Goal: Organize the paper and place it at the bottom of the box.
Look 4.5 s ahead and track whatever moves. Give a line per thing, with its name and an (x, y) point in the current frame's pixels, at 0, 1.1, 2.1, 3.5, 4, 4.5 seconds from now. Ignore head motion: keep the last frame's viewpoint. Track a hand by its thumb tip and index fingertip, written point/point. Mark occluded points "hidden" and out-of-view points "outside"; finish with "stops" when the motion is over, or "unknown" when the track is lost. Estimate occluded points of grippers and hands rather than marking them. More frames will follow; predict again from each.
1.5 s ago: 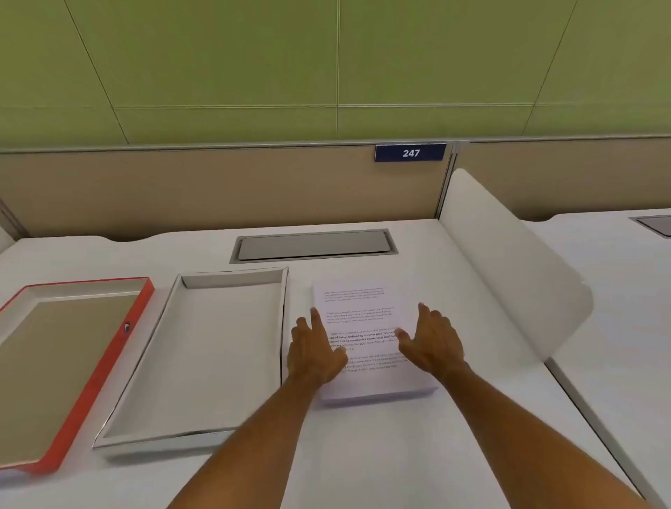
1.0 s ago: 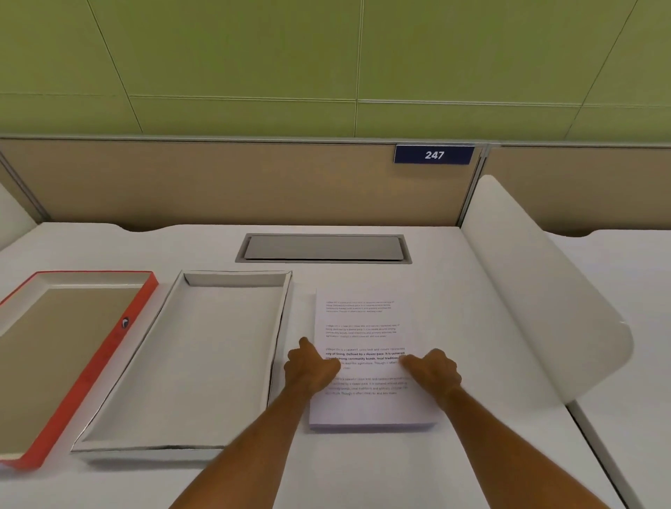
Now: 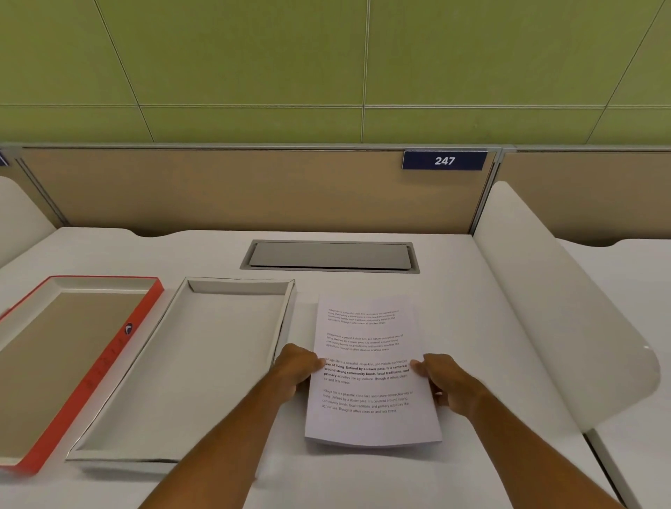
stack of printed white paper: (370, 366) (374, 310) (373, 307) (358, 304) (268, 318) (210, 348)
left hand: (324, 364)/(321, 365) (332, 282)/(322, 268) (313, 288)/(309, 274) (292, 291)/(289, 279) (201, 299)/(202, 295) (164, 327)/(153, 321)
right hand: (414, 366)/(411, 370) (429, 301)/(417, 276) (448, 281)/(426, 279) (416, 294)/(409, 289) (320, 296)/(314, 303) (260, 328)/(263, 330)

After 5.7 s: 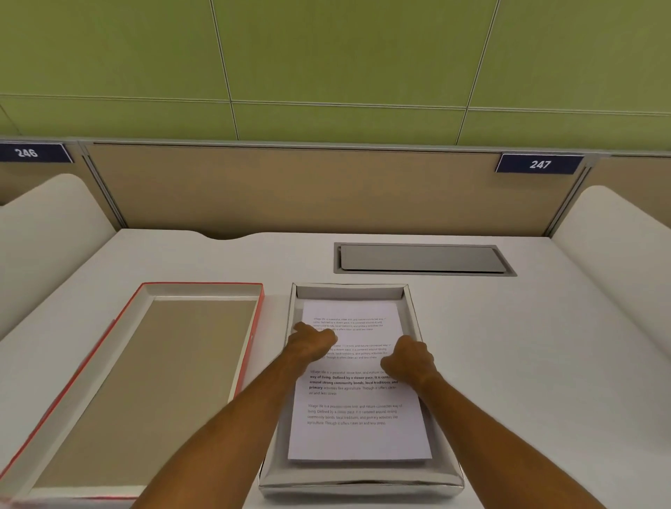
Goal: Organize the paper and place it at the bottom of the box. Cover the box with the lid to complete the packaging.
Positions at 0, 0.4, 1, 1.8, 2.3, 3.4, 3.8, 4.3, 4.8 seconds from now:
red box lid with gold border: (163, 376) (163, 376) (163, 376) (163, 376) (163, 376) (171, 374) (162, 347) (214, 319) (276, 310)
left hand: (332, 336)/(298, 325) (345, 445)/(312, 360) (322, 453)/(311, 371) (282, 330)/(298, 365) (333, 363)/(297, 328) (232, 395)/(225, 386) (188, 329)/(192, 333) (81, 248)/(105, 249) (136, 302)/(159, 284)
right hand: (391, 360)/(396, 361) (378, 456)/(397, 370) (391, 457)/(397, 376) (408, 340)/(390, 358) (346, 373)/(380, 333) (240, 392)/(297, 326) (227, 362)/(279, 313) (254, 342)/(246, 354) (342, 330)/(332, 328)

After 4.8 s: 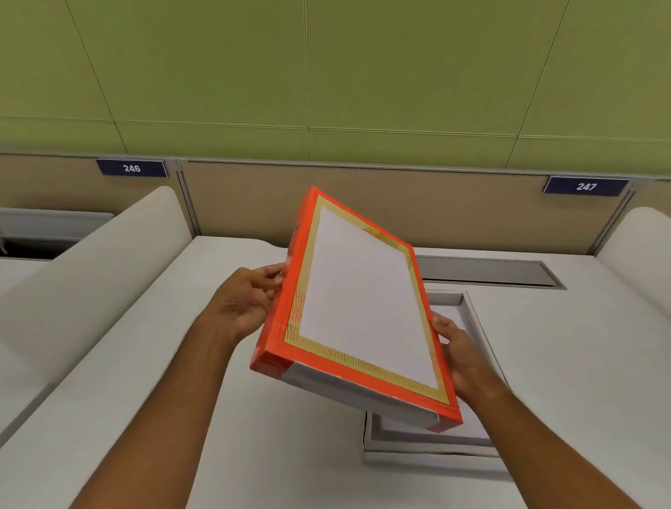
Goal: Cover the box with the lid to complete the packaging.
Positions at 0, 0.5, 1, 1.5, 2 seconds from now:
red box lid with gold border: (362, 304) (420, 333) (437, 352) (434, 361) (431, 365)
left hand: (281, 282)/(296, 269) (352, 322)/(346, 331) (371, 345)/(364, 355) (370, 352)/(362, 355) (367, 346)/(357, 347)
right hand: (431, 320)/(418, 320) (498, 332)/(490, 331) (509, 348)/(502, 346) (501, 350)/(498, 356) (494, 355)/(496, 358)

